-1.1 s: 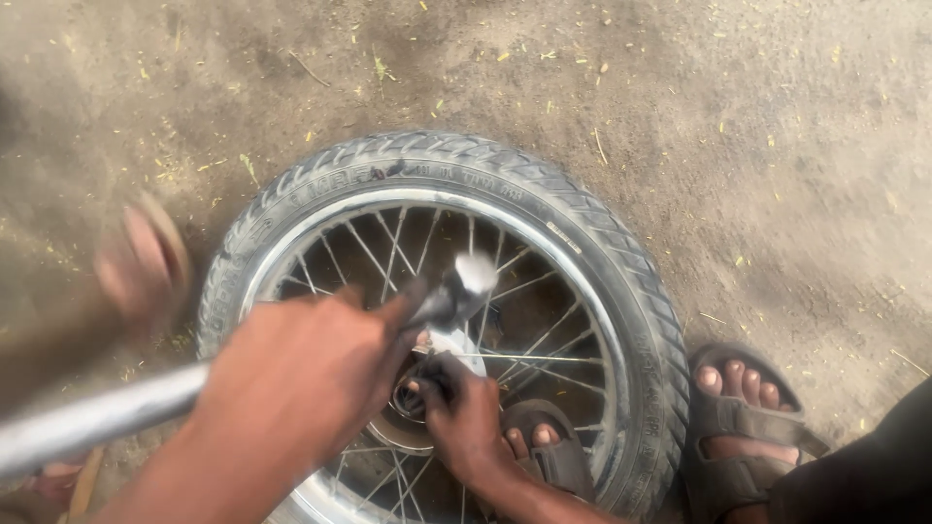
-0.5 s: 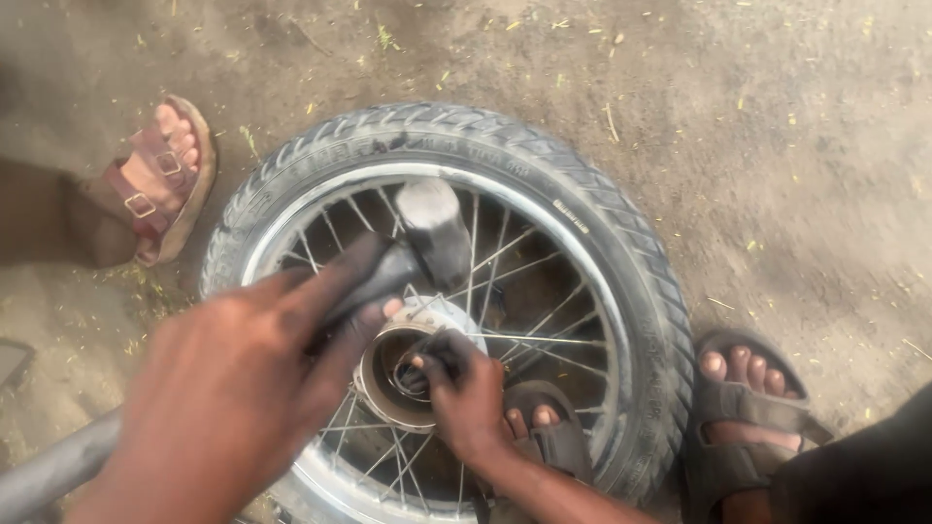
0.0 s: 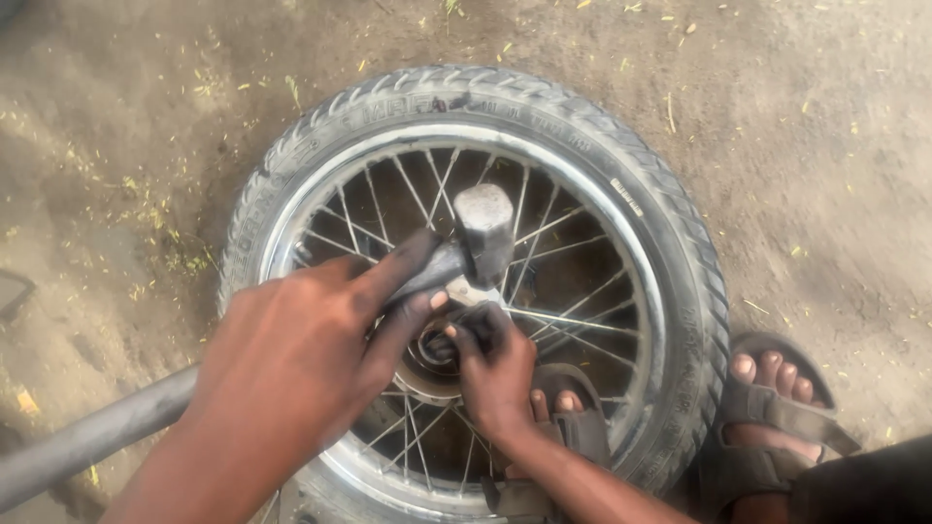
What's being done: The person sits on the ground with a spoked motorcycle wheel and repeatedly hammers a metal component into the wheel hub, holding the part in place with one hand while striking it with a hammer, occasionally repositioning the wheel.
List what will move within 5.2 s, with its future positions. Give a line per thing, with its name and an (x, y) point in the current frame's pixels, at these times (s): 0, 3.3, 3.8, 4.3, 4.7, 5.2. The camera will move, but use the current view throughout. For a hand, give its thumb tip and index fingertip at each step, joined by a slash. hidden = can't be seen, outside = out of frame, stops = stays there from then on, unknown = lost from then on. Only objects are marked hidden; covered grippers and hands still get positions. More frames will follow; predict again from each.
steel hammer with metal handle: (475, 240) hidden hidden (543, 497) outside (414, 434)
spoked motorcycle wheel: (466, 313) (489, 356) (497, 393) (512, 362) (490, 396) (456, 341)
thin metal punch rod: (453, 322) hidden hidden hidden hidden (420, 286)
right hand: (454, 327)/(458, 324) (678, 385)/(711, 297) (517, 256)/(459, 165) (507, 270)/(456, 192) (485, 209)/(462, 189) (425, 303)/(433, 285)

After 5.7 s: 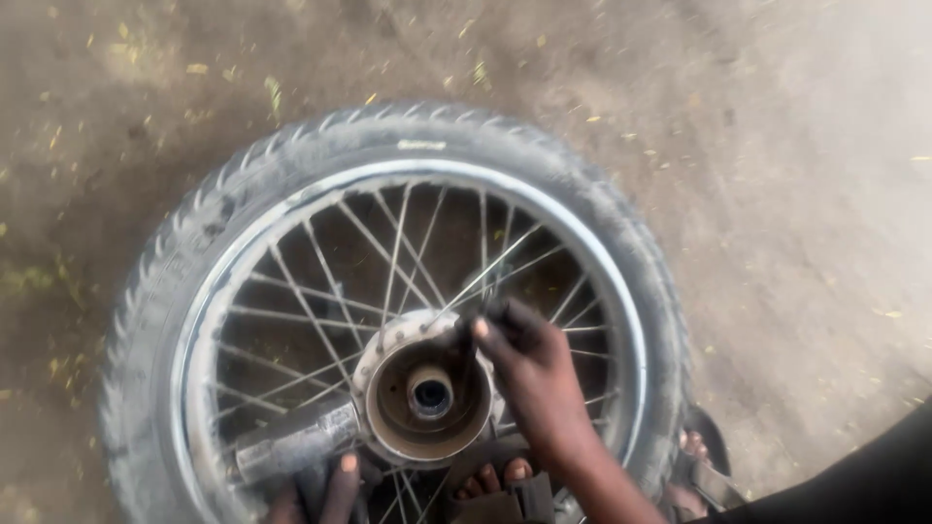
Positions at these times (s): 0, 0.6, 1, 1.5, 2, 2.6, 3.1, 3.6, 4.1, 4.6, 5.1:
steel hammer with metal handle: (299, 445) (298, 447) (312, 435) (279, 461) (277, 461) (288, 453) (423, 249) (471, 197) (473, 231) (435, 137) (482, 186)
thin metal punch rod: (479, 313) (435, 349) (438, 330) (435, 345) (427, 350) (429, 356) (430, 331) stops
left hand: (350, 467)/(333, 446) (355, 460)/(352, 464) (362, 447)/(362, 460) (336, 463)/(352, 477) (336, 462)/(346, 477) (341, 458)/(320, 455) (395, 298)/(396, 272) (459, 225)/(438, 219) (446, 253)/(429, 242) (418, 177)/(384, 158) (458, 225)/(430, 208)
right hand: (477, 336)/(466, 340) (433, 319)/(426, 317) (441, 309)/(435, 309) (440, 321)/(433, 320) (437, 329)/(432, 320) (436, 331)/(432, 325) (425, 333)/(429, 319) (427, 335)/(426, 327) stops

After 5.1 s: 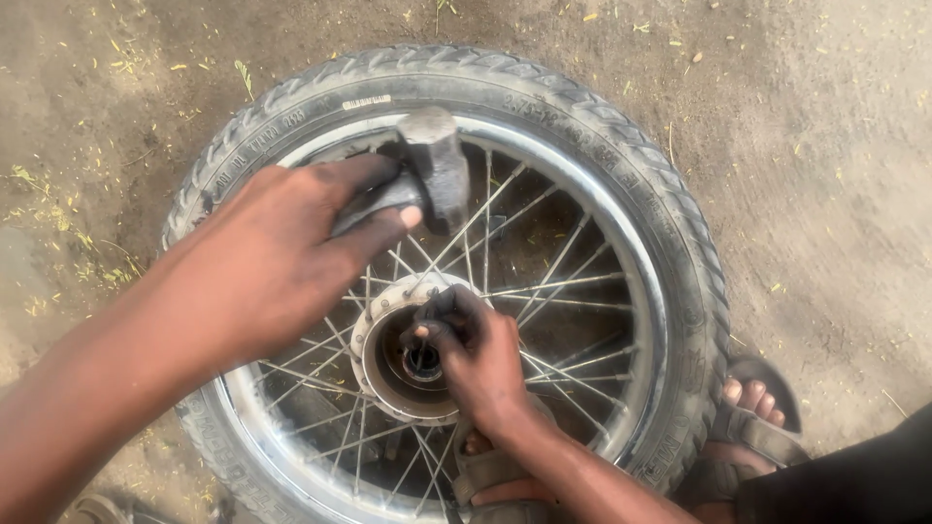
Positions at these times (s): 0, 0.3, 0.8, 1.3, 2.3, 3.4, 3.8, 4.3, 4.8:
steel hammer with metal handle: (431, 169) (438, 176) (393, 149) (376, 201) (400, 202) (441, 241) (413, 278) (421, 237) (407, 191)
thin metal punch rod: (428, 323) (429, 311) (412, 300) (426, 325) (436, 296) (433, 307) (436, 312) (429, 306) (427, 304)
left hand: (401, 229)/(383, 202) (393, 261)/(374, 247) (369, 222)/(354, 207) (365, 261)/(350, 255) (376, 271)/(359, 235) (376, 284)/(366, 278) (356, 305)/(348, 308) (390, 283)/(374, 270) (383, 264)/(379, 238)
right hand: (425, 328)/(421, 319) (424, 326)/(421, 312) (421, 330)/(418, 288) (432, 311)/(424, 305) (420, 322)/(427, 312) stops

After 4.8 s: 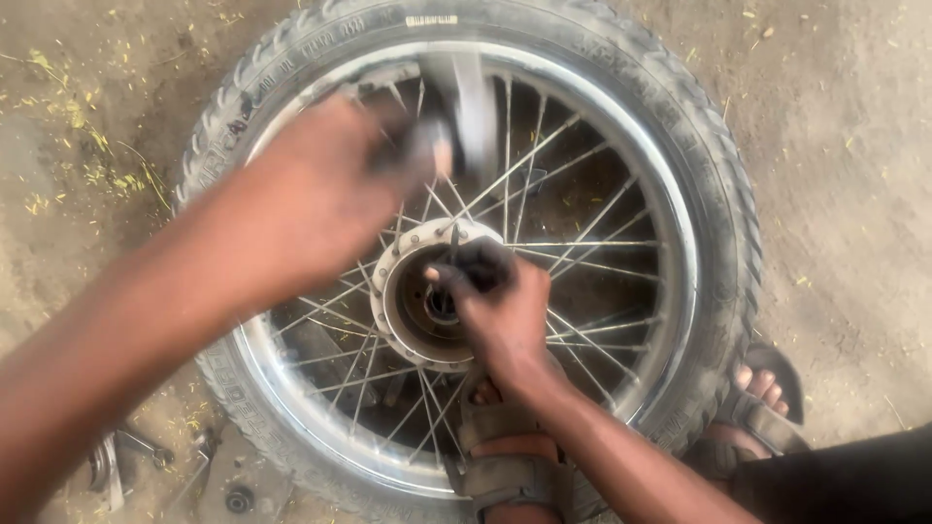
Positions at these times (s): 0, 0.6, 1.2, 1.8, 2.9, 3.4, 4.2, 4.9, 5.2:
steel hammer with metal handle: (459, 116) (371, 115) (540, 70) (483, 175) (484, 110) (544, 153) (506, 126) (472, 198) (478, 119)
thin metal punch rod: (451, 253) (467, 250) (466, 249) (462, 255) (469, 251) (465, 252) (470, 252) (457, 262) (472, 253)
left hand: (426, 189)/(419, 168) (343, 184)/(330, 173) (472, 145)/(451, 151) (427, 216)/(412, 198) (449, 171)/(415, 152) (479, 189)/(470, 171) (464, 183)/(432, 137) (420, 247)/(399, 220) (430, 177)/(398, 135)

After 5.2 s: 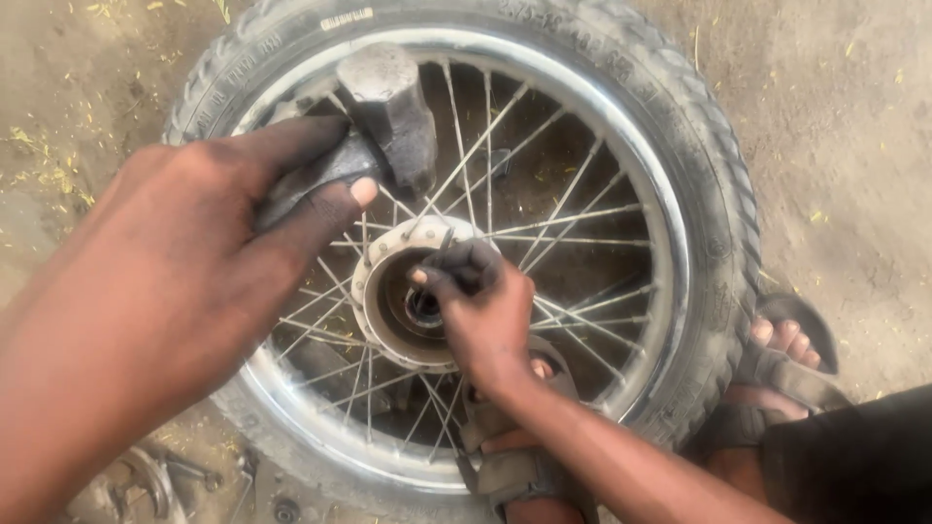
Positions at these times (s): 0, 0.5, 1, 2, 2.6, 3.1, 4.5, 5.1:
steel hammer with metal handle: (387, 119) (409, 131) (474, 157) (458, 109) (485, 168) (455, 160) (503, 136) (480, 145)
left hand: (340, 194)/(312, 152) (365, 210)/(331, 165) (406, 209)/(391, 201) (406, 189)/(378, 134) (417, 227)/(404, 217) (394, 220)/(383, 215) (426, 210)/(424, 194) (388, 209)/(375, 206)

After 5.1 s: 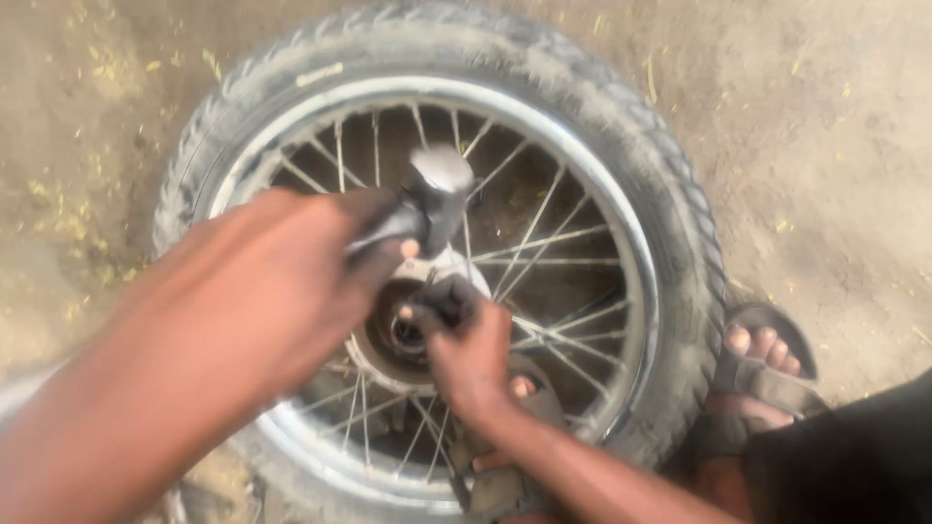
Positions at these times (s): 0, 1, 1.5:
steel hammer with metal handle: (435, 198) (460, 191) (451, 233)
left hand: (352, 264)/(344, 260) (390, 281)/(389, 243) (391, 274)/(372, 274)

